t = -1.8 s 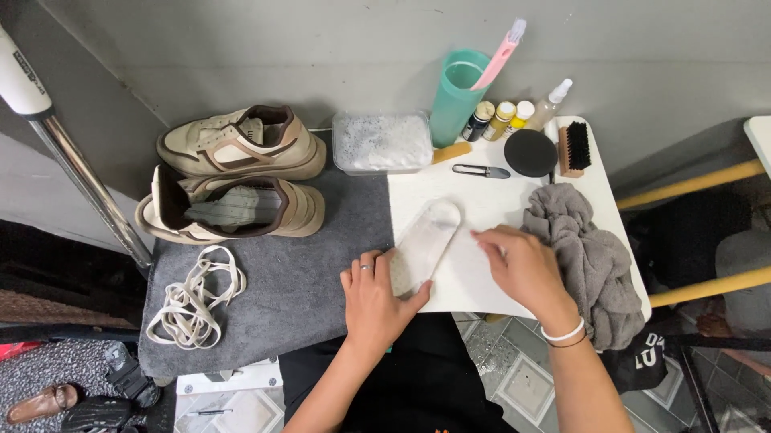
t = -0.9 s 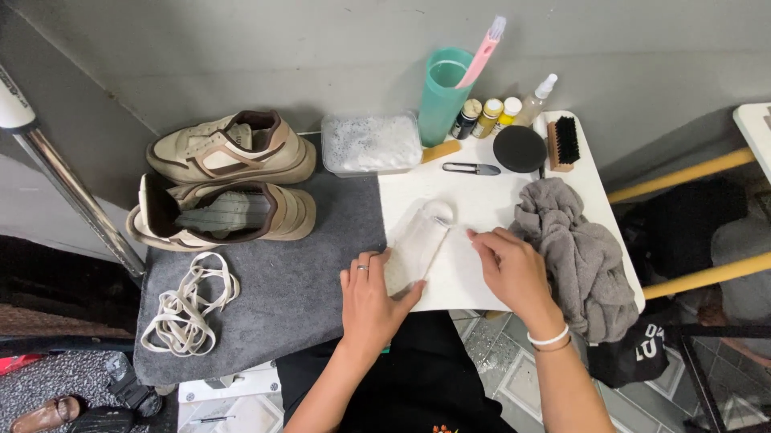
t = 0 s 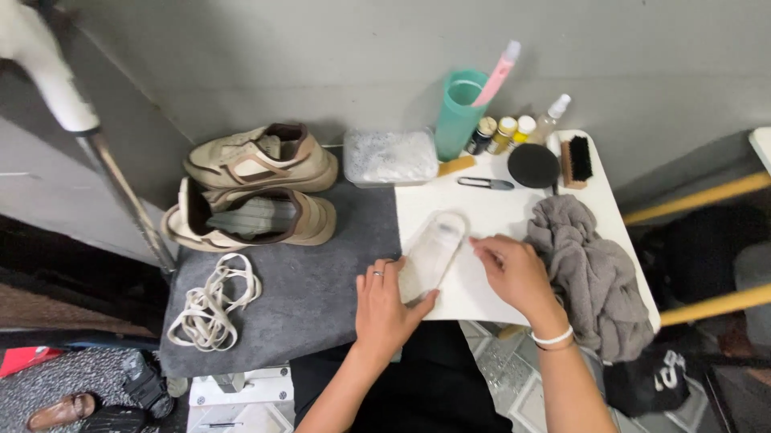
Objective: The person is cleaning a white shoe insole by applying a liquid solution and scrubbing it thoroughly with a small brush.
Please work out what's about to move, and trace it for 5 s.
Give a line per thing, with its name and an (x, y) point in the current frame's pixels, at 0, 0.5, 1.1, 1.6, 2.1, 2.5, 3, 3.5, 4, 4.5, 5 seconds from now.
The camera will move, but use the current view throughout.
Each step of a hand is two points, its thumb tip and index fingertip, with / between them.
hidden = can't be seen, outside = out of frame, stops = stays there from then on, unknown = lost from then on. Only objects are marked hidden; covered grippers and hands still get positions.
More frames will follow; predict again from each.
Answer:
small clear-handled toothbrush: (465, 237) (466, 235) (465, 243) (475, 236) (471, 229) (470, 235) (465, 238) (465, 235) (471, 232) (465, 246) (463, 256)
right hand: (478, 250)/(469, 248) (483, 249)/(474, 243) (479, 256)/(471, 248) (492, 248)/(481, 239) (487, 243)/(477, 234) (483, 246)/(473, 239) (476, 249)/(467, 243) (479, 245)/(469, 239) (490, 243)/(478, 243) (479, 260)/(470, 258) (481, 269)/(471, 267)

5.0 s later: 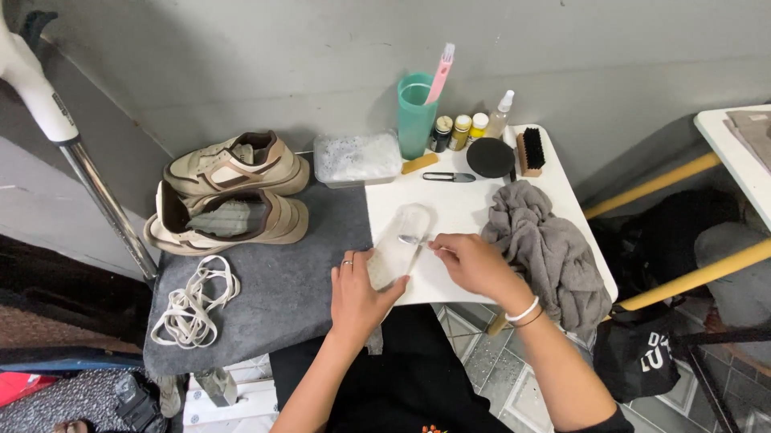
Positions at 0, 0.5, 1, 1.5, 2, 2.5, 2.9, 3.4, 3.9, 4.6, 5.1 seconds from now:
small clear-handled toothbrush: (424, 243) (426, 221) (441, 215) (438, 216) (424, 228) (427, 233) (438, 222) (425, 220) (422, 222) (421, 223) (434, 220)
right hand: (440, 254)/(433, 253) (440, 232)/(431, 232) (453, 226)/(447, 219) (452, 227)/(443, 218) (439, 236)/(432, 236) (444, 245)/(436, 241) (455, 235)/(445, 233) (439, 231)/(432, 230) (437, 231)/(430, 232) (434, 231)/(427, 232) (452, 230)/(443, 230)

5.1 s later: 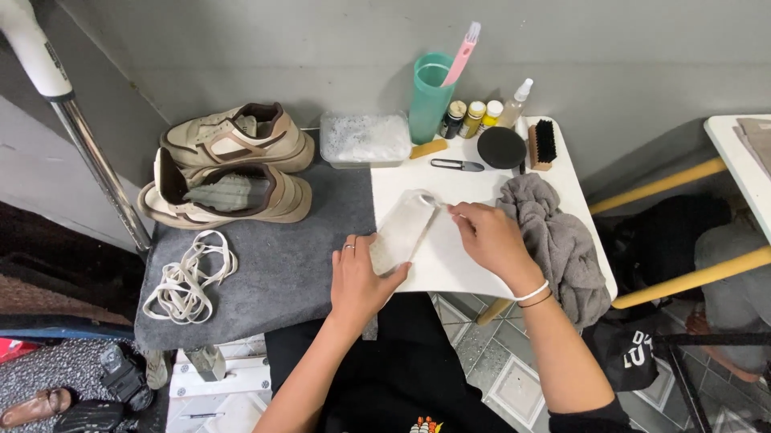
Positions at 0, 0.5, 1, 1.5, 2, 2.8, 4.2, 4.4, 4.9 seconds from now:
white shoe insole: (399, 235) (399, 235) (398, 234) (400, 234) (396, 235) (385, 252) stops
small clear-handled toothbrush: (442, 206) (437, 223) (442, 220) (427, 221) (425, 225) (356, 166) (347, 169) (356, 173) (352, 167)
right hand: (460, 217)/(451, 216) (454, 236)/(445, 237) (457, 235)/(445, 229) (444, 235)/(435, 235) (438, 237)/(428, 232) (372, 184)/(365, 170) (363, 188)/(360, 188) (374, 193)/(369, 195) (362, 179)/(357, 172)

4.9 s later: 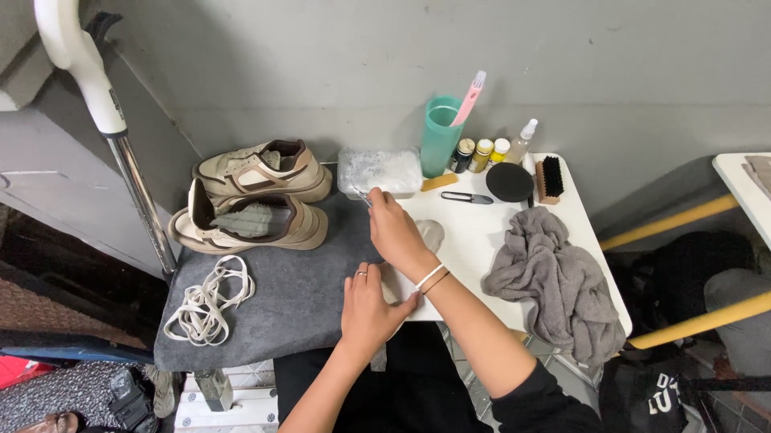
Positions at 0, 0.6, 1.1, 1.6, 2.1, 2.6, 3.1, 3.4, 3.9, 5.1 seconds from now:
white shoe insole: (400, 279) (396, 280) (398, 284) (397, 277) (407, 263) stops
small clear-handled toothbrush: (365, 198) (371, 200) (362, 204) (362, 199) (434, 218) (442, 236) (423, 268) (446, 243) (437, 239) (439, 172)
right hand: (374, 210)/(369, 204) (378, 213)/(376, 207) (371, 220)/(371, 219) (371, 209)/(369, 206) (453, 234)/(443, 224) (456, 252)/(449, 247) (440, 281)/(431, 285) (458, 255)/(448, 252) (452, 254)/(444, 253) (460, 189)/(446, 180)

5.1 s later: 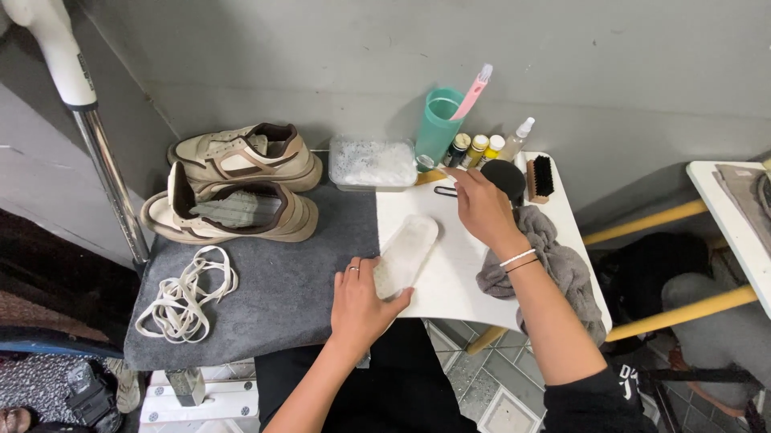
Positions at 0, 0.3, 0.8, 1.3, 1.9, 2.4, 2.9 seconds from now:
white shoe insole: (402, 257) (403, 258) (402, 257) (400, 258) (395, 285) (362, 304) (352, 294)
small clear-handled toothbrush: (438, 167) (432, 177) (440, 175) (392, 163) (365, 151) (372, 152) (374, 151)
left hand: (407, 292)/(377, 264) (407, 292)/(377, 264) (407, 292)/(377, 265) (403, 293)/(374, 265) (388, 297)/(382, 291) (365, 290)/(377, 278) (326, 264)/(379, 289)
right hand: (459, 185)/(445, 175) (454, 193)/(441, 183) (462, 193)/(448, 184) (406, 173)/(397, 170) (380, 153)/(375, 154) (389, 156)/(382, 154) (391, 157)/(384, 154)

